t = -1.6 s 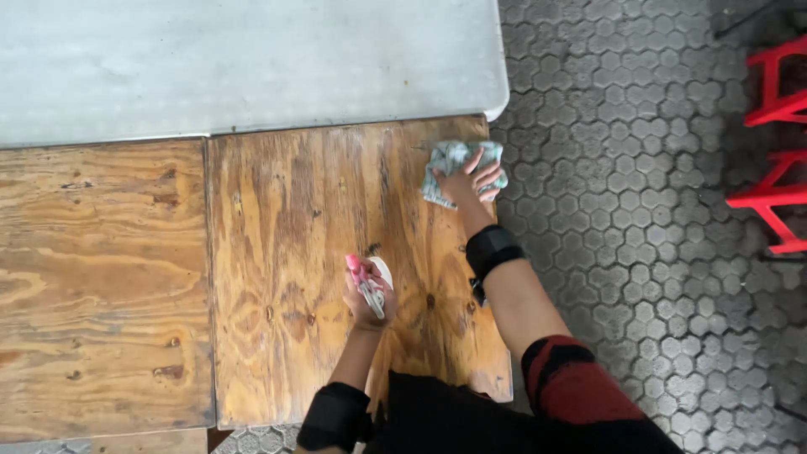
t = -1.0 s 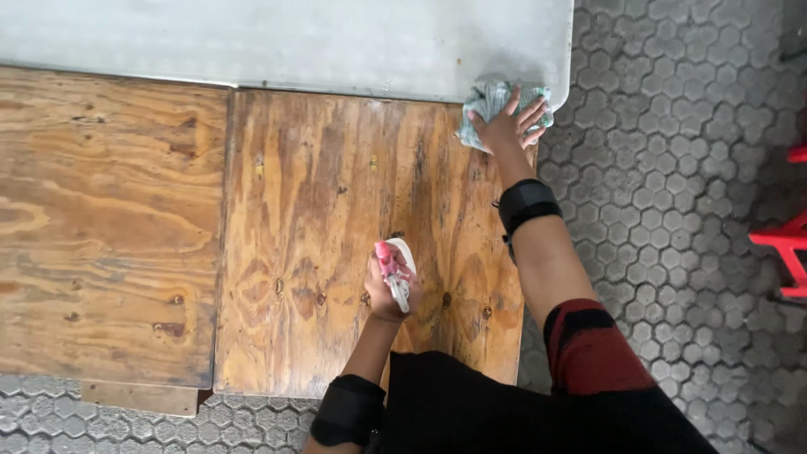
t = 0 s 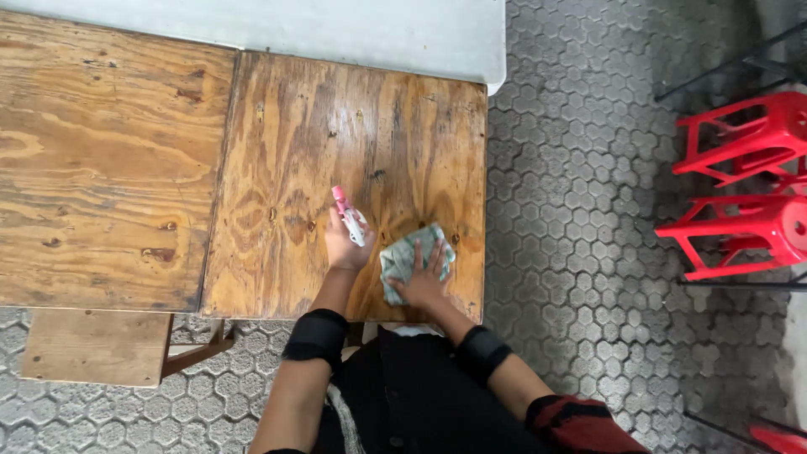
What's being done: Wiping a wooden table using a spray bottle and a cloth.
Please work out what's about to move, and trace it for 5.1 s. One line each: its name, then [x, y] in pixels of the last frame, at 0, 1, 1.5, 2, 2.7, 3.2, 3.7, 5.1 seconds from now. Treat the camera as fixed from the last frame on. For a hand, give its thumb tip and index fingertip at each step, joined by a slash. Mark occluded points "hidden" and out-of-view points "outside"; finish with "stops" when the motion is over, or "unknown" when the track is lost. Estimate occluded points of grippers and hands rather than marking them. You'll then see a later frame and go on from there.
green and white checked cloth: [416, 261] [415, 221] [400, 118] [391, 82] [422, 195] [415, 262] [402, 272] [378, 125]
white spray bottle with pink nozzle: [351, 221] [355, 238] [349, 226] [342, 208] [333, 214] [316, 237] [308, 257] [314, 215]
left hand: [369, 227]/[351, 215] [364, 240]/[352, 223] [361, 227]/[346, 211] [355, 210]/[340, 197] [350, 217]/[326, 196] [334, 239]/[313, 227] [329, 257]/[304, 240] [328, 218]/[313, 202]
right hand: [386, 278]/[423, 237] [383, 241]/[395, 205] [366, 131]/[380, 101] [362, 96]/[375, 65] [391, 213]/[406, 177] [383, 283]/[395, 244] [368, 289]/[382, 250] [345, 137]/[365, 105]

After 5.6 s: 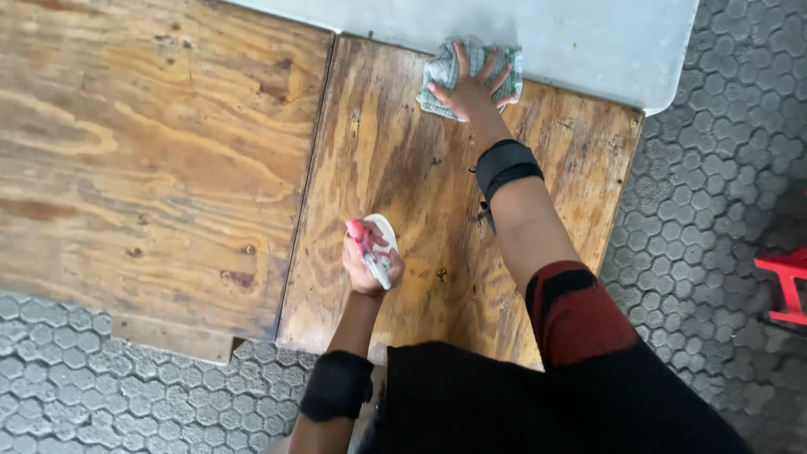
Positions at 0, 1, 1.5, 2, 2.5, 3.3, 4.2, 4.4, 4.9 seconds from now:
green and white checked cloth: [472, 78] [447, 284] [430, 317] [429, 319] [415, 280] [433, 115] [427, 180] [421, 237] [390, 315]
white spray bottle with pink nozzle: [373, 248] [328, 309] [302, 375] [282, 404] [300, 340] [313, 284] [320, 306] [320, 310] [299, 336]
left hand: [392, 251]/[374, 231] [340, 313]/[324, 291] [316, 382]/[309, 365] [292, 406]/[293, 394] [304, 348]/[311, 332] [317, 292]/[317, 257] [334, 309]/[322, 286] [335, 315]/[325, 291] [314, 344]/[306, 324]
right hand: [430, 89]/[459, 45] [406, 295]/[433, 257] [389, 324]/[417, 287] [387, 325]/[417, 287] [371, 278]/[413, 249] [386, 120]/[425, 81] [384, 191]/[413, 146] [377, 249]/[409, 207] [347, 321]/[379, 285]

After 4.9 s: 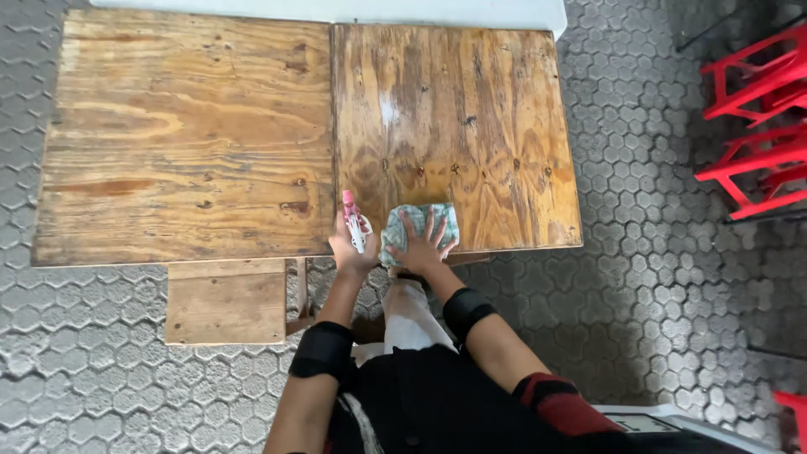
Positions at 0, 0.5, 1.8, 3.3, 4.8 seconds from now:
green and white checked cloth: [420, 232] [412, 230] [381, 90] [407, 231] [374, 135]
white spray bottle with pink nozzle: [356, 226] [356, 238] [368, 193] [347, 263] [361, 233]
left hand: [369, 230]/[359, 213] [371, 244]/[357, 228] [381, 198]/[367, 178] [363, 265]/[346, 245] [375, 229]/[357, 221]
right hand: [386, 249]/[403, 211] [375, 242]/[397, 205] [352, 101]/[367, 74] [375, 250]/[386, 213] [347, 156]/[351, 121]

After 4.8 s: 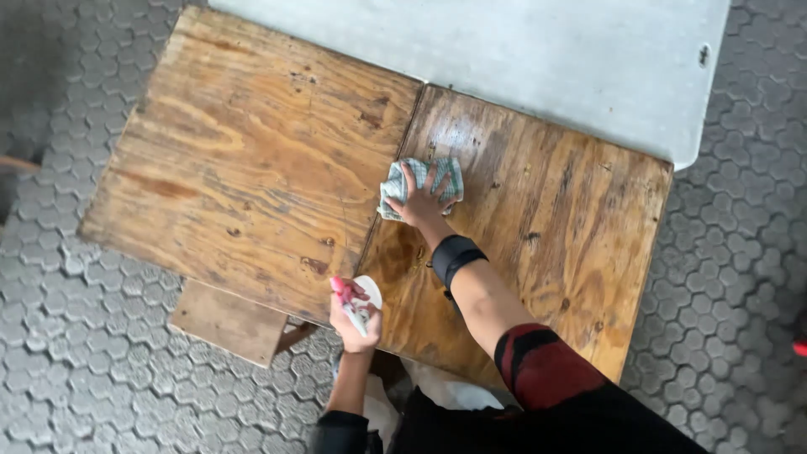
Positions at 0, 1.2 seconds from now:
green and white checked cloth: [421, 188] [401, 245]
white spray bottle with pink nozzle: [356, 303] [488, 296]
left hand: [372, 303]/[356, 289] [498, 327]/[486, 269]
right hand: [385, 200]/[404, 164] [472, 306]/[478, 277]

